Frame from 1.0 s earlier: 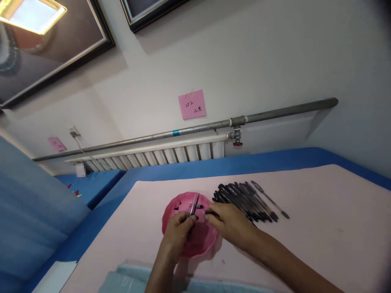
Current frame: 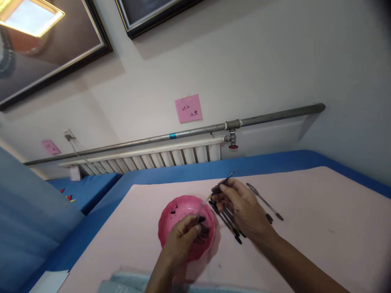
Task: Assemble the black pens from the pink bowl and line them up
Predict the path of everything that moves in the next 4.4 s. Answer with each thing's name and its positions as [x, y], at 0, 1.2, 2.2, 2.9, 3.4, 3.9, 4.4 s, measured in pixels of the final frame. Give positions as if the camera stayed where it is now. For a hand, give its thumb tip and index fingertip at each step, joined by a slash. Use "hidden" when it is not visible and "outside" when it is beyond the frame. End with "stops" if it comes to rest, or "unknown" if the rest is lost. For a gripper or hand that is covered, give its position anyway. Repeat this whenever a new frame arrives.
clear pen barrel: [200, 211] [160, 207] [157, 208] [182, 209] stops
black ink refill: [224, 181] [157, 197] [156, 198] hidden hidden hidden hidden
black rubber pen grip: hidden [178, 244] hidden [184, 190] [187, 185] stops
left hand: [203, 225]/[205, 223] [166, 206]/[165, 204] [158, 204]/[163, 204] [183, 211]/[186, 214] stops
right hand: [220, 184]/[220, 188] [207, 207]/[202, 209] unknown

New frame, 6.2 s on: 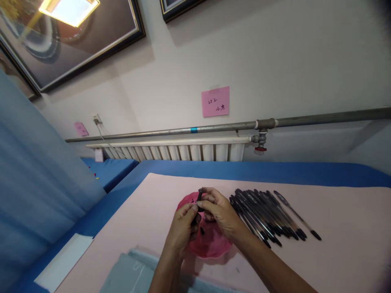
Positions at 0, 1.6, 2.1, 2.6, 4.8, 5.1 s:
right hand: [199, 198]/[200, 191] [196, 220]/[190, 222] [210, 185]/[210, 184] [207, 187]/[207, 184] [205, 184]/[202, 187] [204, 186]/[201, 188]

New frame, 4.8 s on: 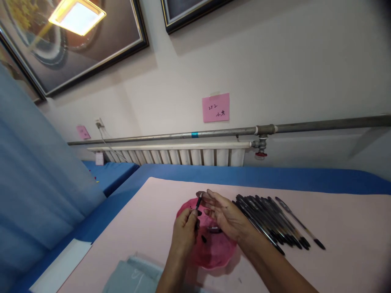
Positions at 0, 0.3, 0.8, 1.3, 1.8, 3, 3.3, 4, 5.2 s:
clear pen barrel: hidden hidden [197, 213] [187, 210] [196, 213] [199, 216] [191, 211] [183, 209] [177, 205]
black rubber pen grip: hidden hidden [199, 203] [188, 200] [198, 203] [203, 206] [196, 201] [178, 195] [166, 203]
black pen end plug: [204, 239] [204, 239] [204, 239] [204, 239] [204, 239] [204, 239] [204, 239] hidden [196, 207]
small silver pen tip: hidden hidden [202, 196] [190, 193] [200, 197] [204, 200] [199, 195] [176, 188] [159, 202]
right hand: [206, 189]/[202, 192] [205, 191]/[202, 193] [205, 193]/[202, 193] [206, 189]/[200, 192] [206, 190]/[200, 194] [203, 197]/[206, 201] [204, 196]/[203, 201] unknown

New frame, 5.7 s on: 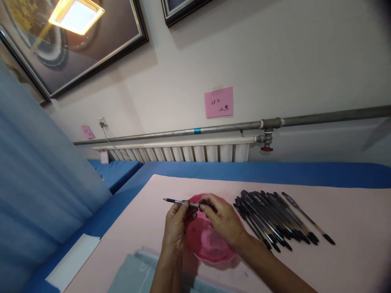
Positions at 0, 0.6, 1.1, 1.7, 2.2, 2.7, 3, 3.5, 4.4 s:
clear pen barrel: [182, 203] [182, 203] [183, 204] [183, 205] [183, 205] [184, 206] [184, 206] [186, 206] [191, 214]
black rubber pen grip: [171, 200] [171, 200] [172, 200] [172, 200] [172, 200] [173, 200] [174, 199] [177, 197] [188, 198]
black pen end plug: [201, 207] [201, 208] [202, 209] [201, 211] [201, 210] [201, 213] [200, 214] [200, 217] [195, 235]
small silver pen tip: [164, 199] [164, 200] [165, 199] [166, 197] [166, 198] [166, 196] [167, 196] [171, 193] [187, 190]
left hand: [191, 200]/[189, 204] [191, 200]/[189, 204] [191, 201]/[189, 205] [192, 201]/[190, 207] [191, 201]/[190, 207] [191, 202]/[190, 209] [191, 202]/[190, 209] [192, 204]/[193, 209] [197, 206]/[196, 204]
right hand: [201, 204]/[199, 206] [200, 203]/[200, 205] [199, 210]/[200, 214] [200, 211]/[201, 217] [200, 214]/[200, 216] [201, 215]/[202, 219] [201, 216]/[202, 220] [202, 219]/[203, 226] [215, 209]/[208, 209]

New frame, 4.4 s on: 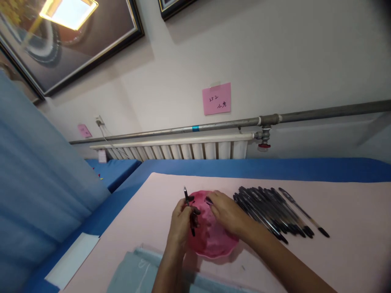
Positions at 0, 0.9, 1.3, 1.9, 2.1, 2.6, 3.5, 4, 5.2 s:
clear pen barrel: [189, 212] [197, 212] [200, 213] [199, 214] [199, 217] [198, 218] [198, 219] [196, 219] [193, 219]
black rubber pen grip: [186, 195] [199, 202] [203, 206] [203, 210] [204, 212] [202, 214] hidden hidden hidden
black pen end plug: [193, 232] hidden hidden hidden hidden hidden hidden hidden [196, 243]
clear and black pen cap: [209, 201] [209, 195] [210, 196] [213, 201] [214, 202] [210, 204] [205, 209] [202, 212] [190, 198]
small silver pen tip: [185, 188] [200, 197] [205, 200] hidden hidden hidden hidden hidden hidden
left hand: [195, 204]/[194, 201] [201, 204]/[203, 207] [204, 209]/[206, 213] [204, 213]/[206, 218] [204, 215]/[206, 222] [206, 218]/[205, 225] [208, 220]/[209, 219] [206, 217]/[205, 214] [192, 201]/[193, 201]
right hand: [213, 205]/[206, 206] [211, 195]/[206, 196] [214, 194]/[210, 194] [220, 199]/[212, 198] [220, 200]/[213, 199] [211, 198]/[208, 189] [205, 201]/[204, 195] [202, 205]/[199, 202] [200, 204]/[201, 211]

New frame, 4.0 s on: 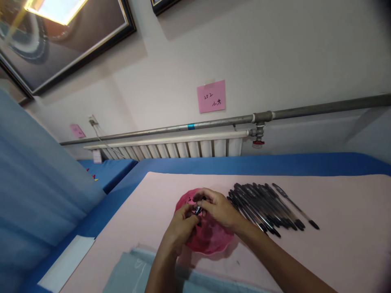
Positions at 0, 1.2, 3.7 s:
clear pen barrel: [192, 216] [189, 217] [317, 214]
clear and black pen cap: [198, 209] [186, 196] hidden
left hand: [202, 215]/[200, 211] [187, 199]/[188, 199] [223, 243]/[223, 236]
right hand: [198, 203]/[195, 200] [196, 201]/[196, 208] [316, 197]/[303, 196]

